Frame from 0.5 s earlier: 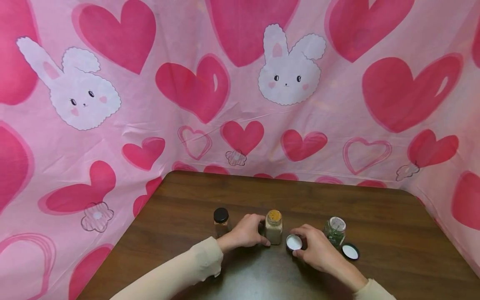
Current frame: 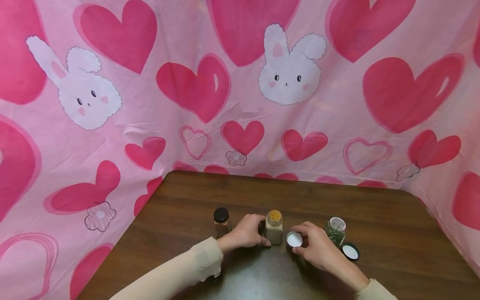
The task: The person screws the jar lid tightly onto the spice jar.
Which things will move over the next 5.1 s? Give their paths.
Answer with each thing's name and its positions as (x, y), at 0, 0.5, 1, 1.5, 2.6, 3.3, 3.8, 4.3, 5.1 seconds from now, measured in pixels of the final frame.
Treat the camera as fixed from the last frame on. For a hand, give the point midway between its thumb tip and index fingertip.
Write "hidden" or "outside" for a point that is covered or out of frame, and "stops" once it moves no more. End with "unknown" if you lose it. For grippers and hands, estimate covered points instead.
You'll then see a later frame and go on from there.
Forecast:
silver spice jar lid: (295, 239) (295, 237) (294, 234) (294, 229) (291, 224) (291, 223) (291, 222) (289, 219) (287, 216)
right hand: (292, 245) (291, 243) (291, 240) (291, 233) (289, 225) (289, 224) (288, 222) (286, 218) (282, 215)

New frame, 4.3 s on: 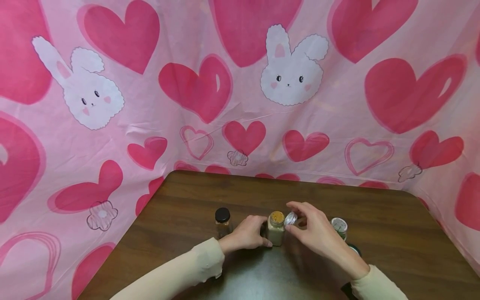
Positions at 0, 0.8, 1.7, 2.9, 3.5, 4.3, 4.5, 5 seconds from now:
silver spice jar lid: (291, 219) (289, 217) (284, 216) (279, 215) stops
right hand: (287, 218) (284, 215) (281, 216) (276, 217) (274, 217) stops

